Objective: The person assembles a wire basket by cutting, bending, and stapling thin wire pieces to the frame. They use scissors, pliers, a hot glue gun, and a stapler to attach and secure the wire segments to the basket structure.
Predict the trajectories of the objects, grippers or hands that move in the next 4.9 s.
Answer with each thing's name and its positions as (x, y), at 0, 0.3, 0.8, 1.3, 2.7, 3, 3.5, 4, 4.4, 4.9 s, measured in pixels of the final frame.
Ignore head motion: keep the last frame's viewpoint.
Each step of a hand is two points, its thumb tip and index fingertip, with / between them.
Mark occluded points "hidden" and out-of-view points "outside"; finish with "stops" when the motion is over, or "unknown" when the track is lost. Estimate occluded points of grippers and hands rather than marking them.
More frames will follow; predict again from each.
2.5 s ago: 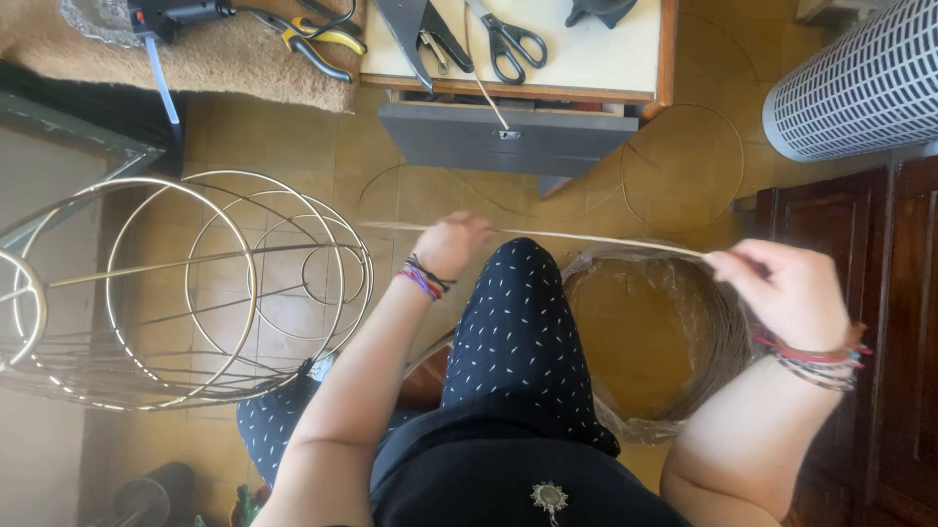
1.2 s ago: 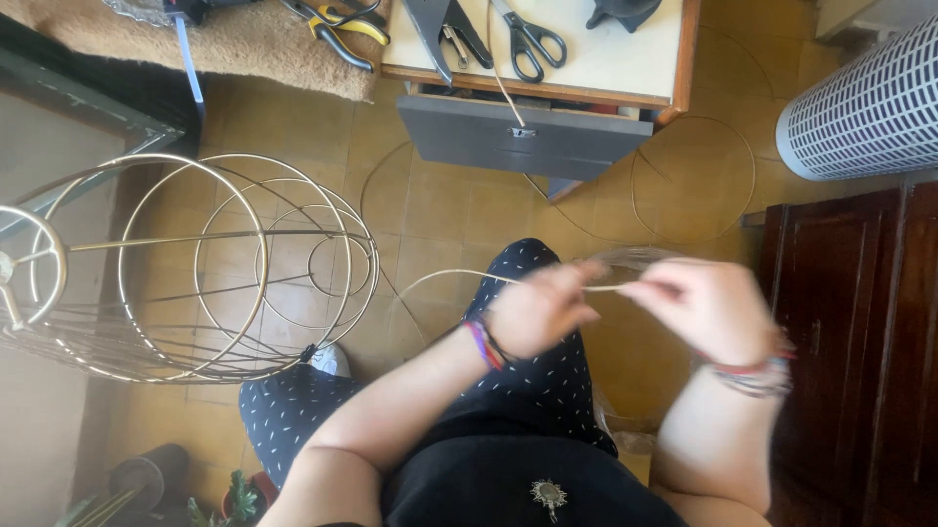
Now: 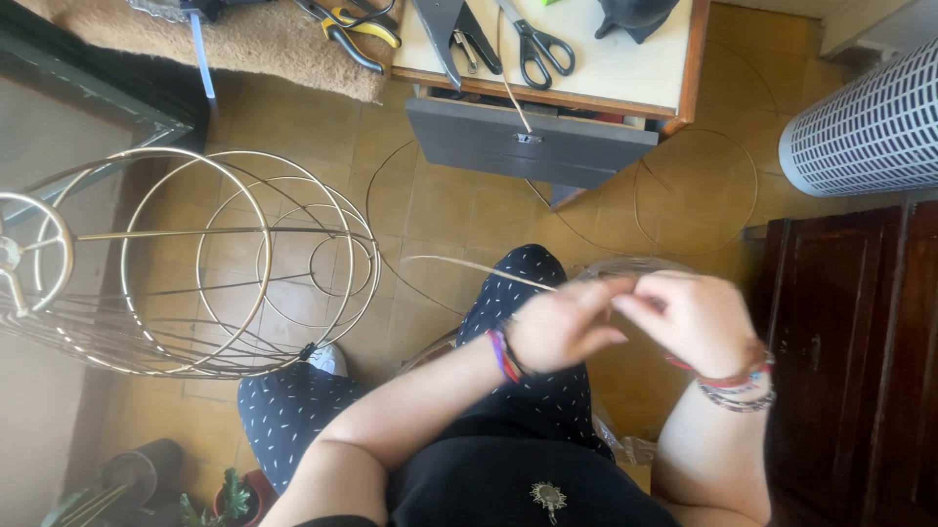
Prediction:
long tan wicker strand: (564, 291) (584, 267) (566, 268) (563, 295) (587, 262) (592, 292) (590, 267) (592, 258) (611, 276) (590, 272)
left hand: (630, 334)/(634, 284) (546, 275)/(539, 258) (559, 286)/(554, 236) (629, 325)/(630, 261) (520, 264)/(503, 267) (583, 300)/(569, 292) (489, 274)/(514, 266) (443, 260)/(455, 257) (500, 288)/(512, 282) (491, 279)/(500, 270)
right hand: (617, 301)/(637, 307) (680, 291)/(697, 306) (648, 282)/(661, 305) (606, 297)/(623, 302) (727, 289)/(739, 316) (629, 294)/(644, 304) (717, 300)/(721, 303) (793, 290)/(792, 297) (775, 295)/(786, 309) (728, 307)/(732, 319)

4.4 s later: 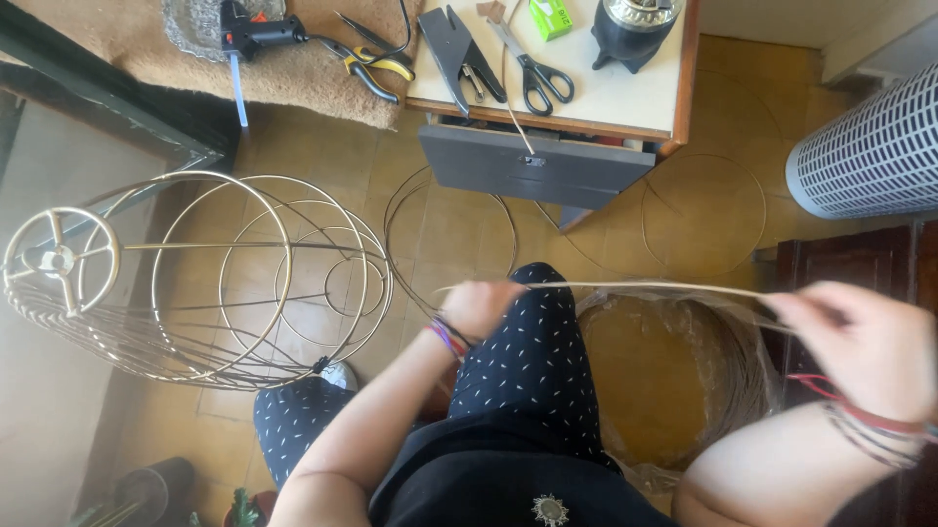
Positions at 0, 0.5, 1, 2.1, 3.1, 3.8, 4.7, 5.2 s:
long tan wicker strand: (616, 284) (595, 280) (577, 256) (596, 287) (583, 258) (589, 287) (544, 257) (496, 231)
left hand: (510, 298)/(521, 293) (501, 289)/(510, 281) (486, 264)/(483, 264) (555, 287)/(542, 294) (465, 246)/(450, 251) (592, 301)/(597, 276) (513, 259)/(522, 274) (478, 239)/(489, 256)
right hand: (773, 298)/(786, 312) (728, 310)/(733, 322) (691, 290)/(696, 300) (649, 297)/(659, 309) (736, 284)/(741, 305) (613, 287)/(626, 302) (593, 253)/(596, 256) (566, 79)/(552, 54)

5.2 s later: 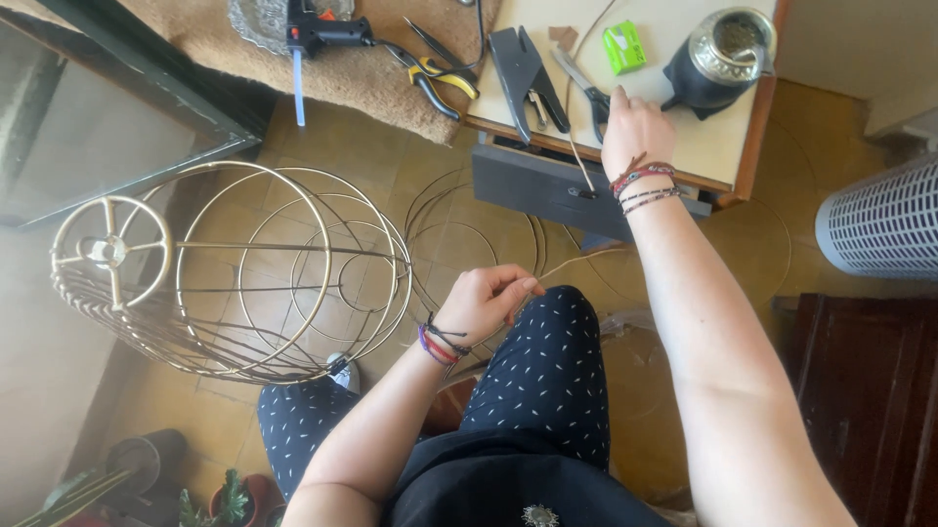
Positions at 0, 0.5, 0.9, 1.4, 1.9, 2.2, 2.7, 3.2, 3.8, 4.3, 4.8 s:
long tan wicker strand: (550, 272) (544, 273) (566, 312) (583, 351) (613, 362) (633, 370) (633, 375) (633, 362) (436, 270) (314, 175) (377, 230)
black-handled scissors: (591, 92) (656, 203) (605, 378) (639, 383) (672, 401) (700, 394) (663, 405) (662, 392) (487, 224) (376, 94) (408, 202)
left hand: (531, 279)/(538, 296) (518, 283)/(542, 280) (564, 315)/(570, 300) (575, 352)/(586, 354) (598, 360)/(613, 356) (598, 358)/(631, 369) (619, 375)/(639, 371) (619, 360)/(642, 358) (432, 270)/(444, 262) (312, 190)/(326, 181) (374, 242)/(387, 231)
right hand: (629, 121)/(619, 94) (633, 245)/(653, 218) (595, 434)/(582, 386) (602, 411)/(604, 372) (628, 424)/(628, 390) (651, 413)/(652, 382) (616, 430)/(622, 391) (618, 414)/(627, 399) (495, 272)/(507, 230) (426, 152)/(428, 121) (442, 246)/(442, 210)

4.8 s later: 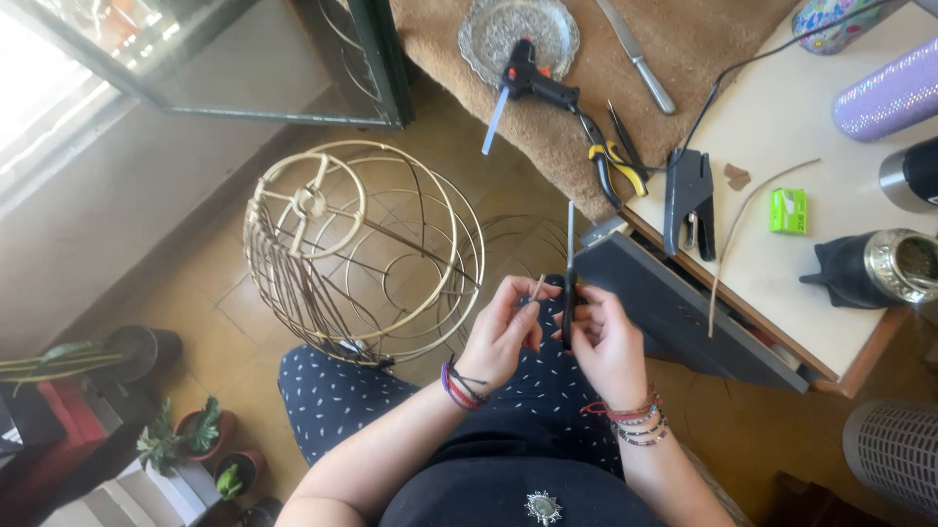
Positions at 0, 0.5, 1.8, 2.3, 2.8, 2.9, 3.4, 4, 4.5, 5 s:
long tan wicker strand: (535, 293) (575, 213) (501, 325) (394, 361) (383, 384) (379, 396) (370, 384) (364, 377) stops
black-handled scissors: (569, 278) (653, 255) (619, 175) stops
yellow and black pliers: (604, 155) (602, 156) (534, 282) (492, 335) (455, 359) (456, 357) (446, 344) (441, 339) stops
left hand: (528, 302)/(542, 296) (620, 190)/(585, 206) (514, 323)/(505, 334) (392, 371)/(409, 359) (390, 394)/(392, 403) (383, 396)/(398, 400) (377, 387)/(393, 388) (367, 390)/(382, 372) (366, 388)/(382, 371) (367, 377)/(387, 381)
right hand: (566, 322)/(580, 290) (641, 293)/(654, 269) (526, 309)/(507, 273) (497, 379)/(475, 359) (489, 376)/(445, 337) (484, 358)/(452, 341) (474, 343)/(445, 330) (466, 342)/(442, 331) stops

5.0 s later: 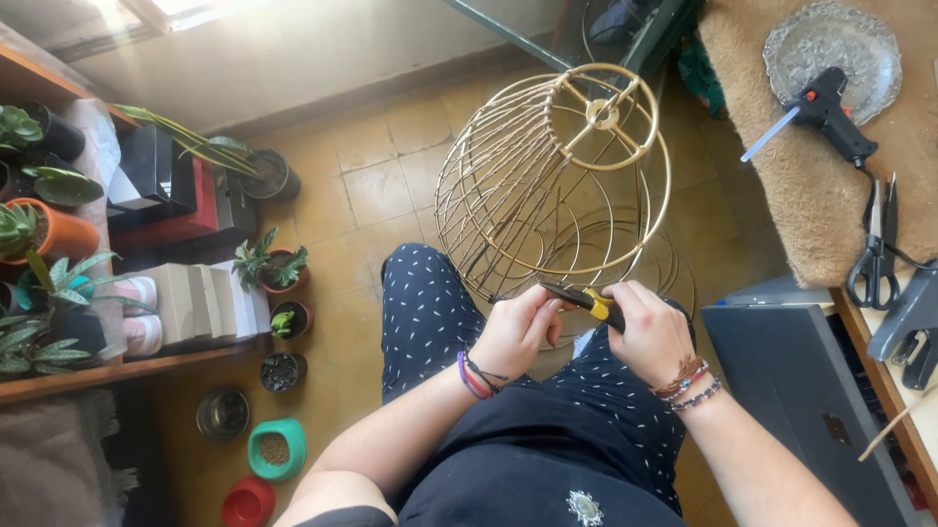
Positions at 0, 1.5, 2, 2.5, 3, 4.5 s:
long tan wicker strand: (551, 296) (561, 251) (564, 262) (560, 271) (564, 282) (740, 296)
yellow and black pliers: (598, 305) (639, 276) (625, 268) (625, 272) (626, 274) (856, 240)
left hand: (555, 296)/(567, 311) (588, 252)/(579, 246) (597, 263)/(585, 257) (585, 265)/(585, 261) (586, 267)/(589, 260) (714, 297)/(755, 263)
right hand: (618, 322)/(605, 298) (651, 309)/(640, 268) (649, 287)/(637, 265) (643, 290)/(633, 268) (640, 298)/(632, 272) (807, 271)/(851, 254)

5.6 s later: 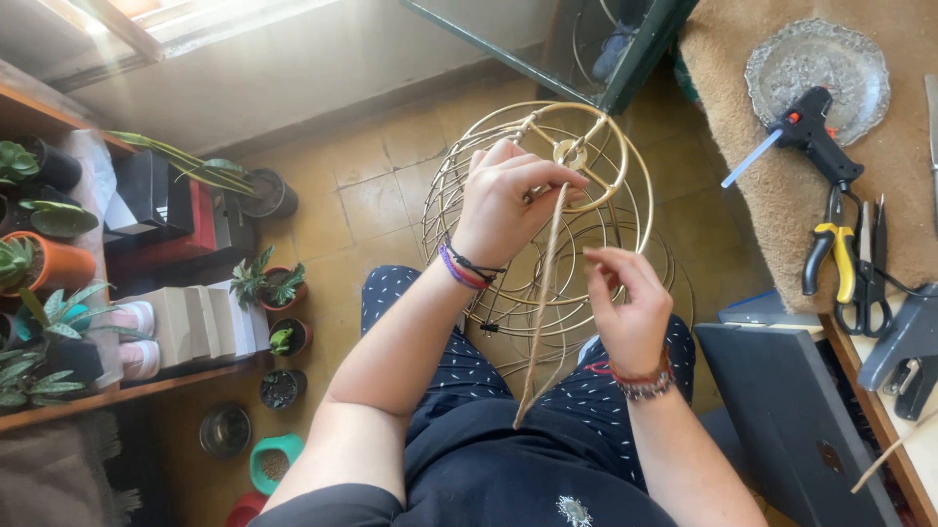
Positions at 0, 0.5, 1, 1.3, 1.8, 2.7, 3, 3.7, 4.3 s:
long tan wicker strand: (548, 263) (570, 255) (596, 275) (604, 260) (603, 248) (617, 270) stops
black hot glue gun: (809, 129) (809, 129) (809, 129) (809, 129) (836, 119) (737, 333) (730, 336) (725, 334) (727, 342)
left hand: (578, 188)/(576, 181) (421, 146)/(434, 114) (606, 275)/(618, 278) (620, 271)/(627, 273) (623, 261)/(624, 270) (630, 275)/(624, 284) stops
right hand: (591, 265)/(586, 255) (573, 258)/(568, 260) (632, 297)/(619, 309) (802, 189)/(851, 140) (833, 149)/(851, 155) (733, 357)/(753, 332) (727, 354)/(744, 331) (722, 352)/(740, 339) (721, 359)/(740, 347)

